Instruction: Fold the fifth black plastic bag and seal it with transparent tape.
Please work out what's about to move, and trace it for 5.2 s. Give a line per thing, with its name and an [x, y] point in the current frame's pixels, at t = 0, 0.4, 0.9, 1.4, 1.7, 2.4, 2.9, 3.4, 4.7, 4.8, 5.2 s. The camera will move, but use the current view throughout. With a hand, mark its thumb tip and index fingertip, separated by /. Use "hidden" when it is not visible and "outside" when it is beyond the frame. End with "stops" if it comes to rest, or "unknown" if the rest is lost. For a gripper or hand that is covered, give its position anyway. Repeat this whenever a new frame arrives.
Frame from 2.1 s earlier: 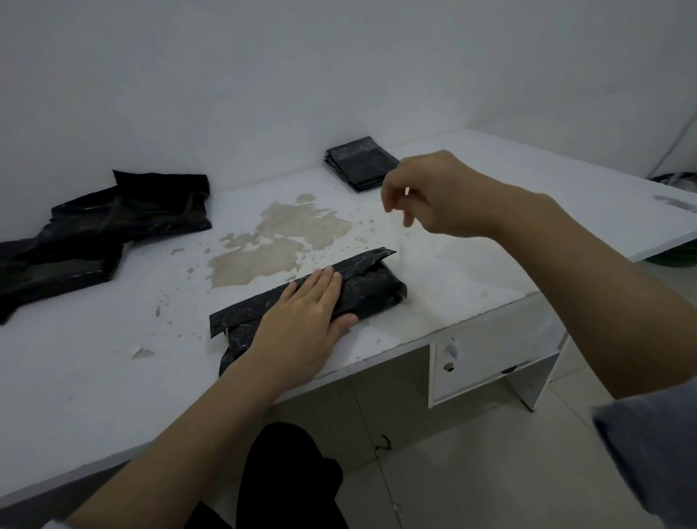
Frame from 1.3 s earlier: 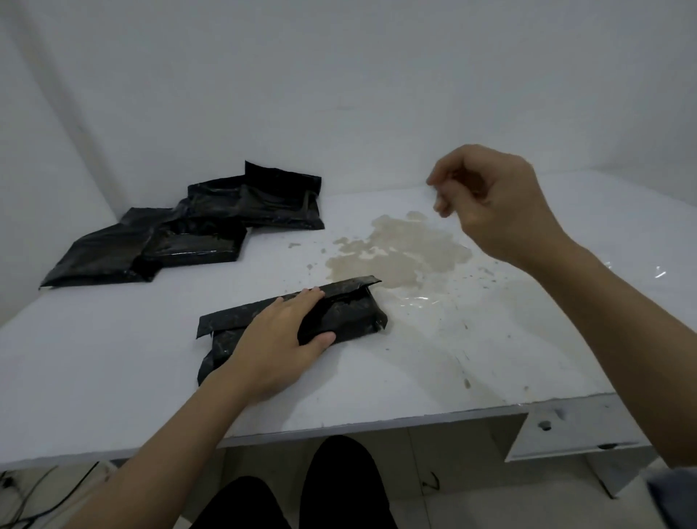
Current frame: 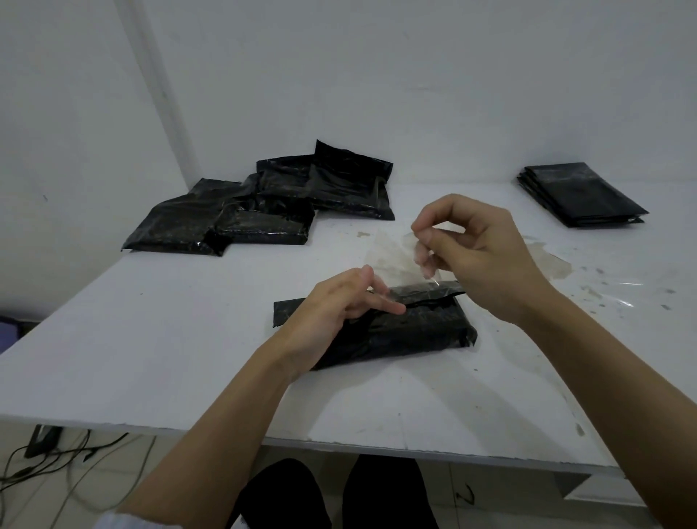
strip of transparent tape: [403, 267] [399, 312] [395, 319] [390, 323] [394, 315] [411, 323] [436, 277] [442, 251] [393, 287] [393, 286] [378, 298]
left hand: [368, 265]/[387, 296] [366, 261]/[399, 286] [374, 290]/[383, 307] [374, 289]/[375, 304] [370, 287]/[372, 307] [361, 285]/[364, 300] [350, 278]/[354, 292] [346, 267]/[383, 294] [323, 290]/[328, 279] [320, 288]/[328, 277] [299, 288]/[311, 280]
right hand: [419, 231]/[419, 235] [415, 250]/[415, 252] [419, 257]/[412, 263] [439, 284]/[423, 291] [447, 299]/[434, 306] [485, 360]/[466, 370] [571, 235]/[545, 233] [536, 130]/[519, 123] [467, 273]/[479, 245] [456, 279]/[478, 247] [468, 289]/[468, 243]

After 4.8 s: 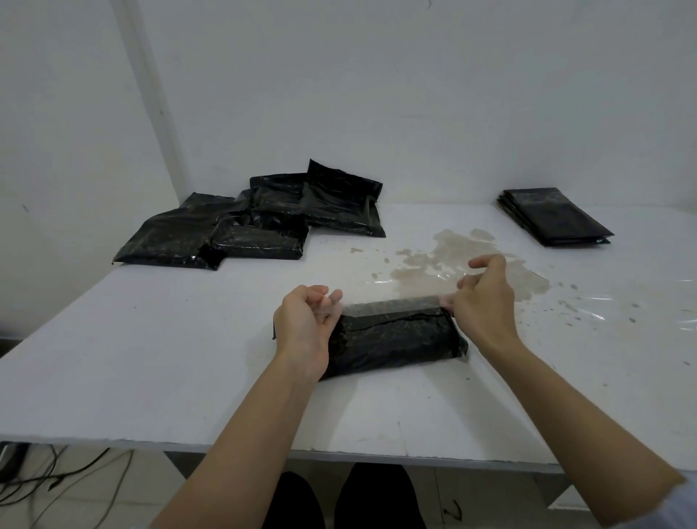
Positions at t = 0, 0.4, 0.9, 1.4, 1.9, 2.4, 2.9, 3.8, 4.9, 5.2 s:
black plastic bag: [370, 339] [370, 339] [370, 339] [370, 339] [370, 339] [370, 339] [370, 339] [370, 339] [370, 339] [351, 337]
strip of transparent tape: [390, 300] [375, 312] [360, 315] [354, 317] [351, 319] [351, 320] [352, 323] [354, 324] [361, 319] [364, 321]
left hand: [321, 302]/[329, 291] [300, 301]/[312, 293] [287, 307]/[288, 308] [278, 311]/[270, 310] [276, 317]/[272, 317] [277, 320]/[271, 319] [274, 327]/[273, 327] [264, 332]/[261, 339] [338, 337]/[350, 301] [339, 340]/[351, 302]
right hand: [447, 294]/[467, 264] [458, 303]/[458, 260] [445, 311]/[446, 263] [437, 307]/[443, 264] [434, 311]/[440, 268] [430, 312]/[440, 267] [430, 310]/[431, 277] [434, 312]/[437, 328] [417, 293]/[407, 300] [395, 309]/[408, 287]

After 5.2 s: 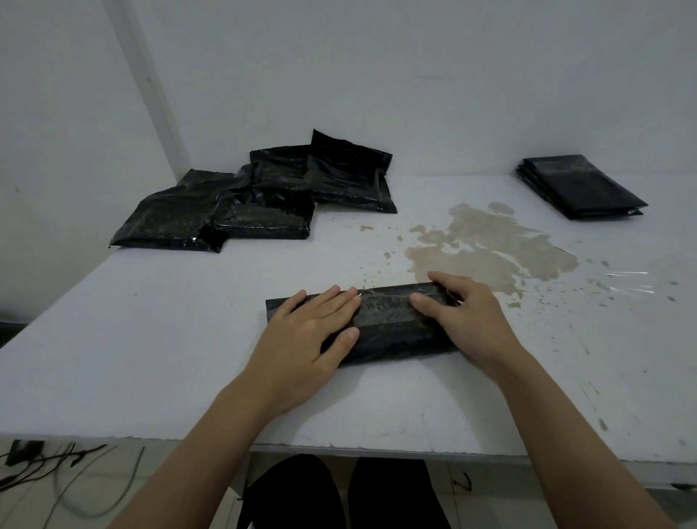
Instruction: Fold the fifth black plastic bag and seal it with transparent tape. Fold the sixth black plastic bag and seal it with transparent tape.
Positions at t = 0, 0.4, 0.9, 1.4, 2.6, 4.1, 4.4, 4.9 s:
black plastic bag: [368, 325] [362, 323] [371, 308] [369, 306] [460, 210] [557, 159] stops
strip of transparent tape: [381, 308] [372, 304] [368, 296] [369, 293] [485, 177] hidden hidden hidden
left hand: [356, 329]/[366, 286] [331, 295]/[311, 286] [332, 281]/[316, 281] [330, 289]/[298, 278] [445, 279]/[432, 227] [334, 224]/[338, 220] [255, 224]/[252, 202] [265, 238]/[274, 198]
right hand: [413, 293]/[426, 268] [436, 275]/[439, 299] [395, 290]/[450, 258] [415, 282]/[428, 272] [425, 186]/[456, 211] [365, 223]/[368, 211] [334, 253]/[344, 245] [333, 253]/[344, 251]

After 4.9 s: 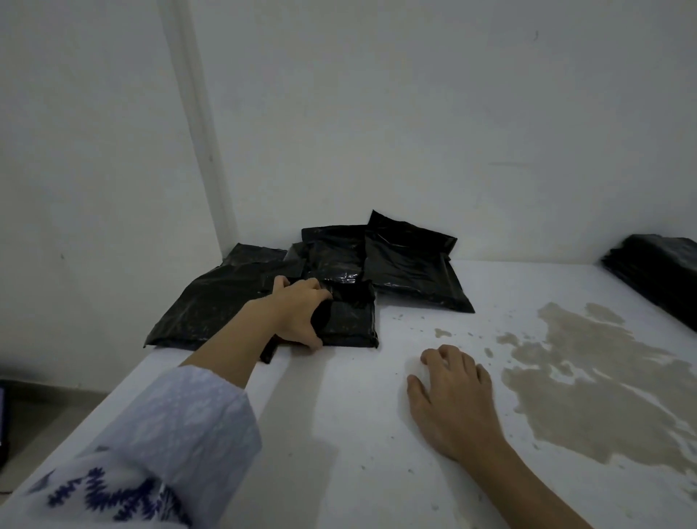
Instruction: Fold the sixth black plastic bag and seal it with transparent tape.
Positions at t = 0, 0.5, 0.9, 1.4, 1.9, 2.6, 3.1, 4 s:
black plastic bag: [325, 313] [402, 377] [449, 438] [450, 449] [448, 444] [446, 443] [432, 428] [424, 412]
left hand: [323, 341]/[334, 290] [398, 432]/[413, 354] [439, 450]/[383, 348] [359, 367]/[384, 382] [357, 366]/[376, 372] [359, 368]/[381, 374] [346, 361]/[349, 360] [347, 355]/[346, 355]
right hand: [415, 377]/[420, 365] [454, 343]/[447, 328] [507, 365]/[482, 381] [533, 386]/[505, 374] [531, 369]/[515, 366] [527, 367]/[509, 371] [518, 373]/[510, 355] [498, 369]/[497, 361]

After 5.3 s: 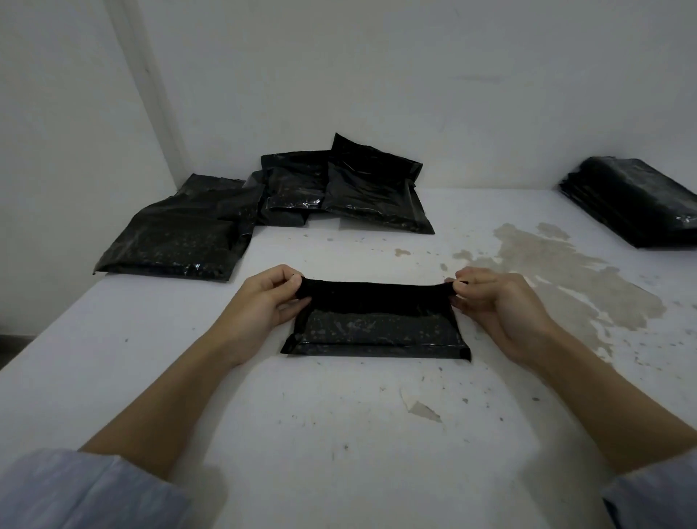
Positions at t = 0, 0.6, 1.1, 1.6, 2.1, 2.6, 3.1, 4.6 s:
black plastic bag: [377, 321] [379, 325] [382, 325] [382, 324] [379, 325] [358, 322] [398, 345] [600, 413]
left hand: [300, 278]/[306, 291] [305, 323]/[311, 310] [302, 337]/[319, 305] [398, 363]/[384, 311] [402, 351]/[398, 291] [418, 340]/[397, 326] [552, 405]/[546, 356] outside
right hand: [452, 288]/[452, 290] [455, 317]/[444, 316] [465, 322]/[459, 326] [464, 328]/[458, 327] [420, 333]/[434, 322] [422, 354]/[418, 307] [544, 396]/[525, 360] outside

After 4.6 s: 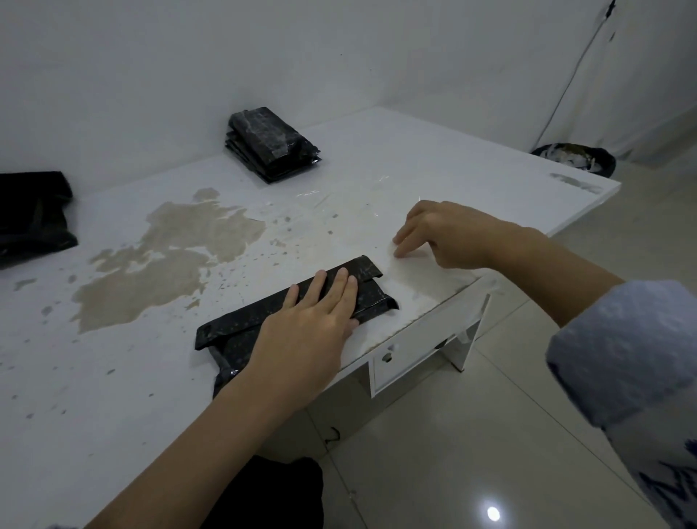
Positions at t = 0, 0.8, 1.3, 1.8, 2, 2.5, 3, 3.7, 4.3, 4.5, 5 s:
black plastic bag: [296, 322] [271, 319] [271, 319] [271, 319] [271, 319] [187, 346] [77, 391] stops
strip of transparent tape: [430, 273] [434, 248] [442, 246] [369, 242] [343, 236] [241, 246] [59, 318] outside outside outside [18, 295]
left hand: [347, 314]/[338, 287] [348, 321]/[342, 288] [315, 328]/[315, 274] [291, 333]/[291, 279] [286, 334]/[289, 282] [213, 359]/[211, 302] [31, 417]/[96, 321] [26, 344]/[69, 316] [23, 355]/[8, 385] outside outside
right hand: [439, 236]/[389, 248] [420, 216]/[416, 228] [424, 190]/[420, 213] [338, 177]/[337, 204] [309, 169]/[315, 197] [183, 161]/[162, 170] [5, 179]/outside outside outside outside [83, 104]/[46, 79]

